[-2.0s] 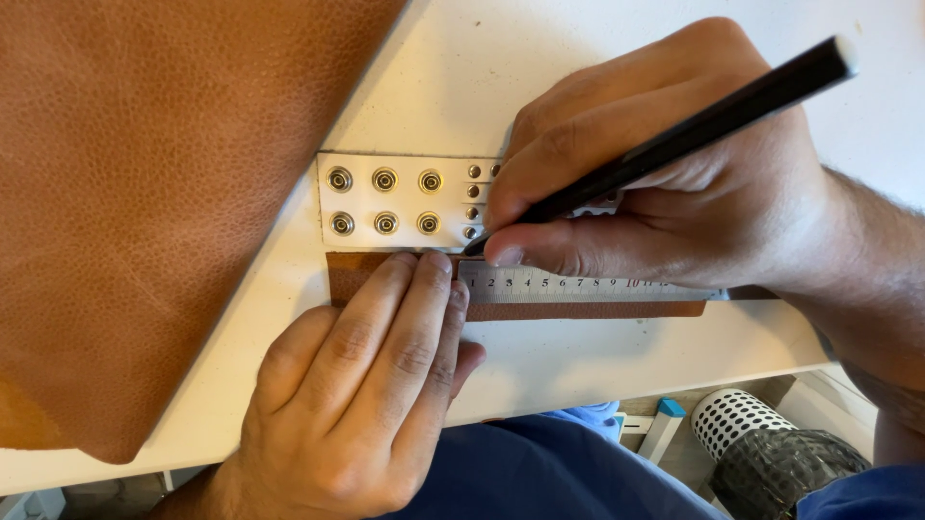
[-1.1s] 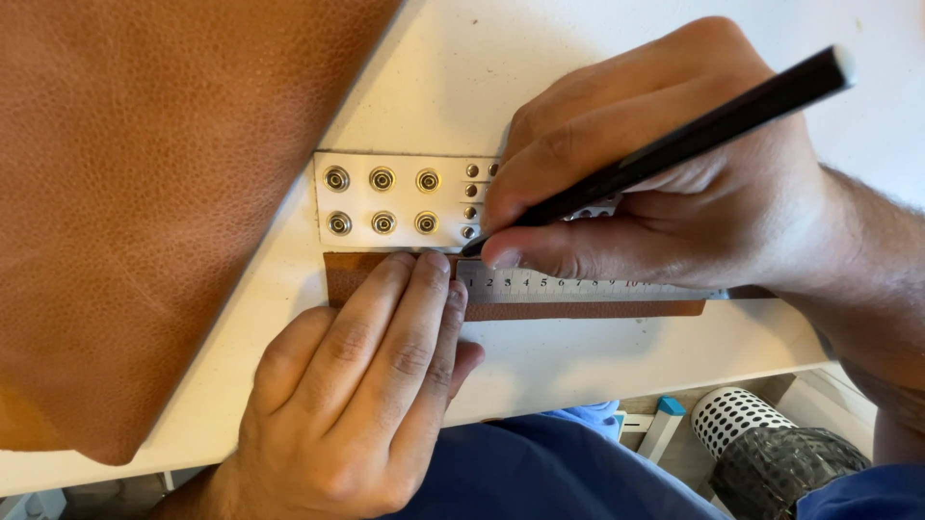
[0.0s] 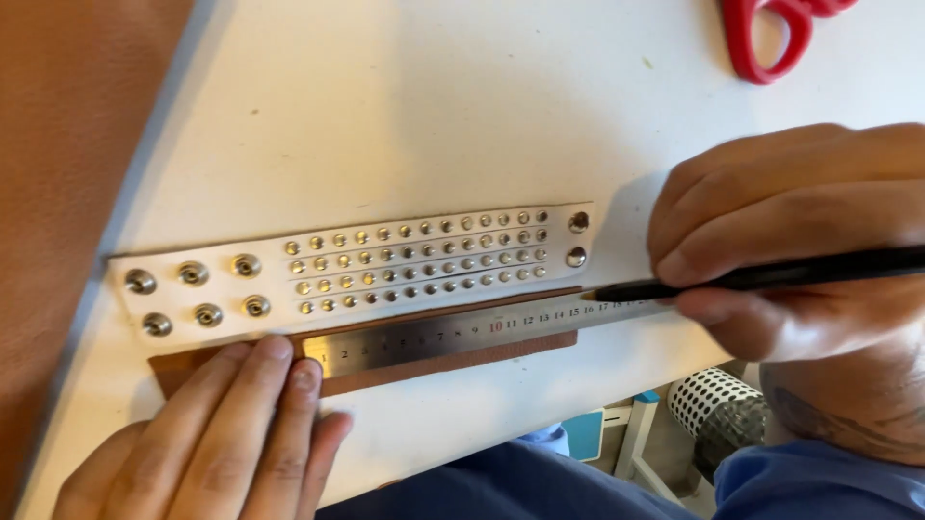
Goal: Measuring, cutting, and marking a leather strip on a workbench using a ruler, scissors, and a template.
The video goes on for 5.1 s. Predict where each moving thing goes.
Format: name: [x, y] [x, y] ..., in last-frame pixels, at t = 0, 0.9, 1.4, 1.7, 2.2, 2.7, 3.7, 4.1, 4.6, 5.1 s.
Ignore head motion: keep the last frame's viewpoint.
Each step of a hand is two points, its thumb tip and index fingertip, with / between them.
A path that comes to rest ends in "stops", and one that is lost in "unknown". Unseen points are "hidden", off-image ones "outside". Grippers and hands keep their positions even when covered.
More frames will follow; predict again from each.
black pen: [781, 273] [762, 240] [759, 241] [761, 240] [757, 242] [756, 239] [761, 241] [765, 240] [781, 246] [782, 244]
right hand: [675, 313]/[664, 268] [627, 283]/[623, 258] [623, 287]/[621, 259] [627, 289]/[622, 256] [624, 293]/[619, 256] [629, 288]/[624, 255] [624, 285]/[622, 258] [623, 287]/[621, 259] [636, 292]/[622, 265] [632, 290]/[626, 259]

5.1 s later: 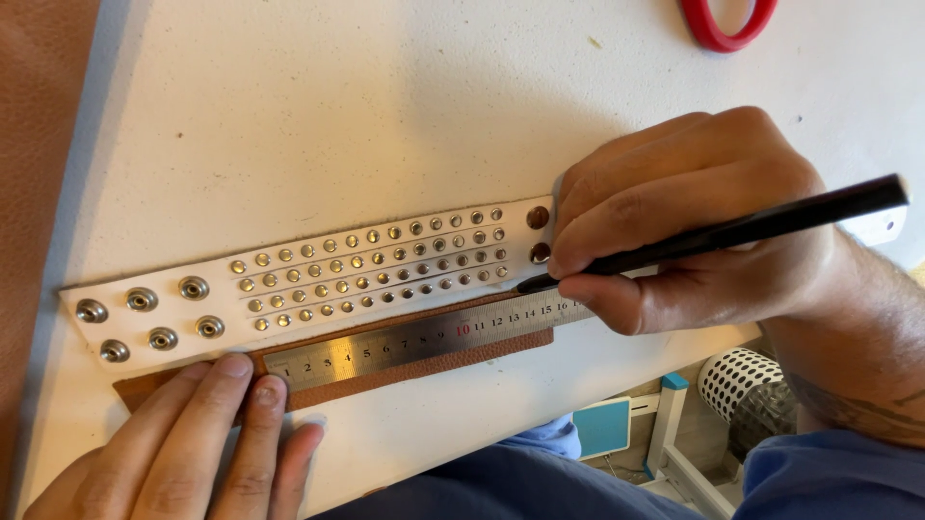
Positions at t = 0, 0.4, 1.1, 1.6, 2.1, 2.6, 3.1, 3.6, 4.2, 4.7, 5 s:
black pen: [714, 238] [702, 247] [702, 243] [706, 243] [708, 244] [709, 240] [717, 275] [255, 292] [245, 324] [259, 313] [628, 81]
left hand: [311, 431]/[273, 389] [316, 427]/[275, 390] [316, 429]/[276, 390] [316, 425]/[275, 390] [315, 427]/[275, 390] [314, 429]/[274, 390] [292, 445]/[243, 399] [245, 478]/[210, 408] [234, 473]/[209, 403] [239, 477]/[210, 401] [247, 489]/[217, 422]
right hand: [561, 296]/[561, 263] [566, 306]/[562, 270] [567, 304]/[562, 270] [569, 303]/[567, 271] [573, 304]/[564, 276] [573, 305]/[572, 281] [735, 274]/[704, 255] [147, 381]/[168, 352] [127, 403]/[162, 358] [145, 402]/[162, 362] [676, 184]/[615, 100]

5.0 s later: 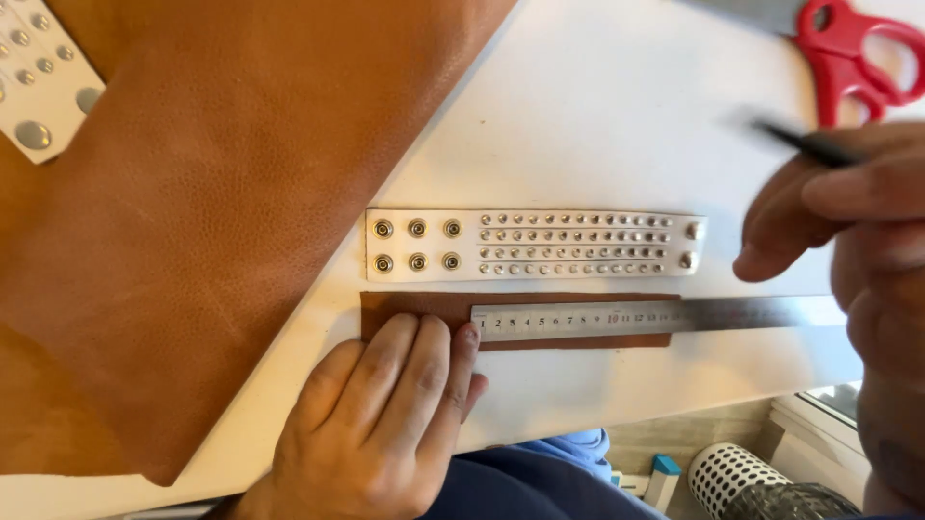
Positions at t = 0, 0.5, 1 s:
black pen: [824, 149] [858, 375] [831, 385]
steel ruler: [688, 315] [729, 332] [745, 345]
left hand: [492, 381]/[467, 330] [493, 394]/[494, 386] [522, 414]/[511, 395]
right hand: [848, 219]/[809, 160] [791, 344]/[812, 337] [766, 364]/[778, 348]

